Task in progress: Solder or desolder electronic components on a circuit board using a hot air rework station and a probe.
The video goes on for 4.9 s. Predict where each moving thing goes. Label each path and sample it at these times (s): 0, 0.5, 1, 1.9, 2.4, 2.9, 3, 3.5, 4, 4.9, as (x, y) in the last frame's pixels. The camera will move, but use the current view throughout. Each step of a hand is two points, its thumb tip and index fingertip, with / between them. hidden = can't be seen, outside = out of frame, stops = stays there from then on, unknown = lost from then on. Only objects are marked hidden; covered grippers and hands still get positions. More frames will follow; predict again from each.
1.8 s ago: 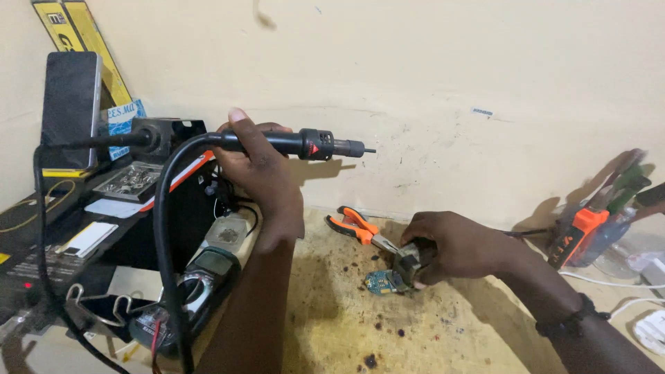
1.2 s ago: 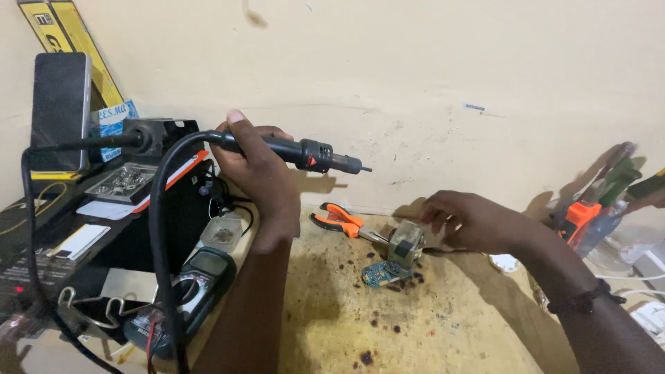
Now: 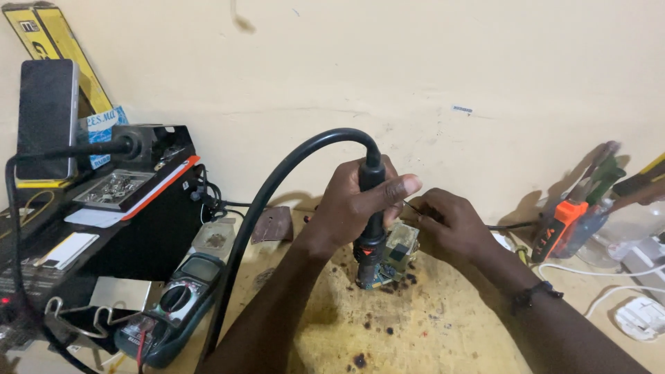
black hot air gun: (371, 219) (382, 224) (387, 228) (384, 223) (371, 218) (367, 214) (365, 213) (364, 212) (364, 211) (369, 215)
left hand: (417, 180)/(397, 206) (436, 192)/(416, 219) (440, 201)/(422, 225) (433, 190)/(414, 216) (416, 176)/(398, 205) (412, 172)/(392, 200) (409, 170)/(392, 198) (408, 169)/(393, 196) (404, 165)/(390, 194) (410, 171)/(395, 198)
right hand: (416, 220)/(415, 213) (403, 222)/(405, 225) (408, 229)/(406, 225) (404, 216)/(408, 215) (417, 215)/(413, 209) stops

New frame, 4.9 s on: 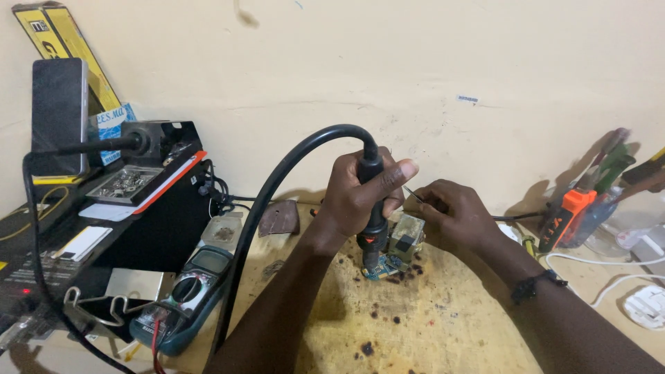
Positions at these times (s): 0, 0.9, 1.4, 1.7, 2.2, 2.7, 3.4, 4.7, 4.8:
black hot air gun: (372, 210) (374, 211) (374, 211) (373, 211) (374, 211) (375, 211) (375, 211) (361, 200) (358, 198)
left hand: (412, 165)/(398, 193) (417, 168)/(401, 198) (417, 170)/(401, 198) (416, 169)/(401, 198) (418, 170)/(402, 200) (418, 170)/(402, 198) (419, 170)/(403, 199) (394, 148)/(380, 179) (389, 144)/(375, 175)

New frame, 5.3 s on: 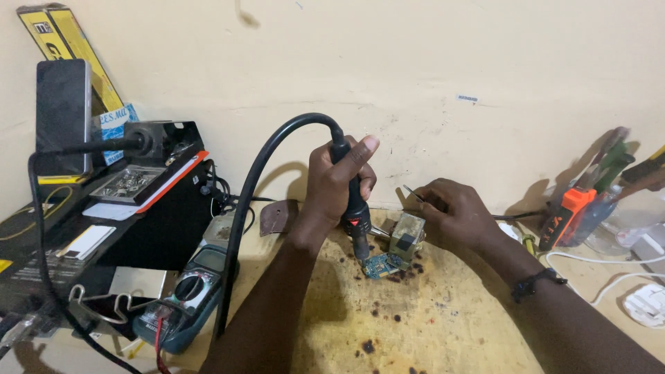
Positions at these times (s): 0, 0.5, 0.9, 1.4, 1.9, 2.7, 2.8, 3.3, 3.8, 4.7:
black hot air gun: (351, 194) (347, 192) (347, 192) (346, 192) (346, 192) (351, 193) (352, 194) (360, 200) (363, 204) (365, 205)
left hand: (376, 139)/(364, 170) (368, 136)/(356, 168) (368, 135)/(356, 168) (368, 136)/(356, 166) (367, 135)/(355, 166) (373, 135)/(361, 169) (374, 135)/(362, 168) (388, 144)/(373, 177) (397, 153)/(381, 182) (401, 157)/(388, 188)

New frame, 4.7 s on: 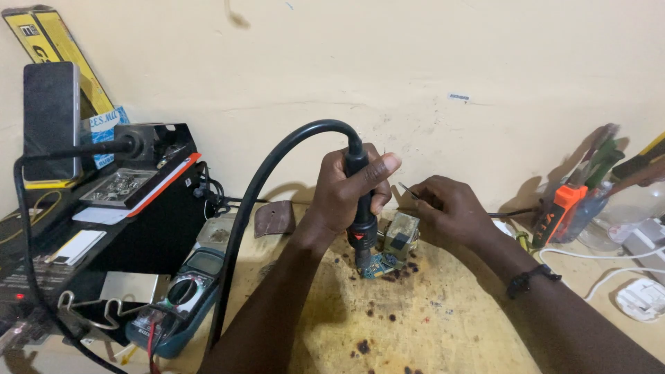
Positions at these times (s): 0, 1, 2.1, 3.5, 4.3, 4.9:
black hot air gun: (361, 205) (360, 205) (360, 205) (300, 142) (284, 130) (287, 132)
small metal transformer block: (401, 234) (401, 234) (399, 224) (429, 234) (390, 259) (398, 260)
thin dark tweezers-like probe: (416, 194) (429, 193) hidden (441, 209) (369, 231) (376, 229)
left hand: (396, 156)/(384, 188) (396, 156)/(384, 187) (396, 153)/(383, 187) (221, 119)/(265, 141) (206, 122)/(251, 142) (215, 120)/(254, 140)
right hand: (415, 203)/(414, 195) (412, 208)/(412, 213) (401, 257)/(385, 205) (436, 251)/(418, 219) (400, 267)/(374, 248) (402, 251)/(381, 250)

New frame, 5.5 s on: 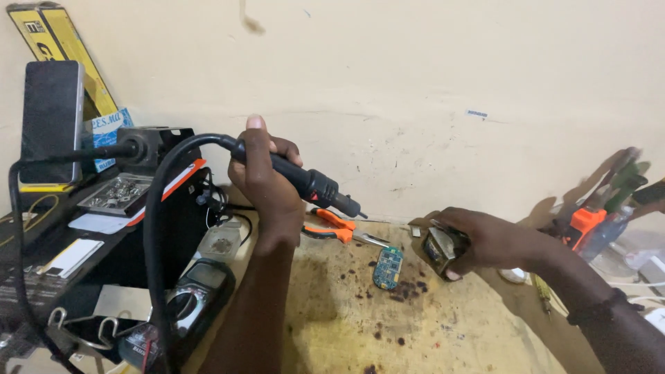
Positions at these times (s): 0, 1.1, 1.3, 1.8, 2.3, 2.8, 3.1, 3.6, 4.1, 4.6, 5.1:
black hot air gun: (298, 178) (337, 202) (342, 205) (345, 208) stops
small metal transformer block: (439, 247) (401, 234) stops
thin dark tweezers-like probe: (446, 229) (453, 202) (454, 210) (466, 207) (461, 206) stops
left hand: (253, 124)/(275, 153) (336, 139)/(334, 173) (345, 143)/(341, 176) (345, 150)/(343, 181) stops
right hand: (449, 274)/(421, 229) (431, 192)/(419, 212) (446, 189)/(426, 210) (469, 175)/(444, 208) (465, 179)/(445, 208) stops

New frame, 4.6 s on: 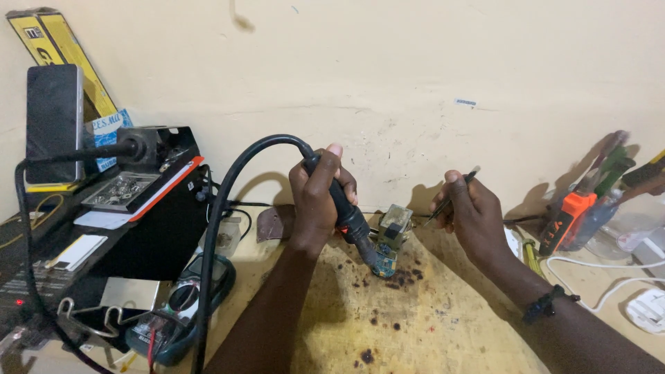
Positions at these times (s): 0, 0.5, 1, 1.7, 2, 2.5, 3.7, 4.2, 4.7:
black hot air gun: (340, 203) (340, 203) (340, 204) (340, 204) (339, 203) (340, 203) (356, 188) (388, 192) (396, 199)
left hand: (337, 150)/(338, 179) (336, 149)/(338, 178) (337, 150)/(338, 178) (337, 149)/(338, 178) (337, 149)/(337, 178) (336, 149)/(338, 179) (364, 130)/(359, 160) (417, 138)/(404, 167) (437, 145)/(420, 183)

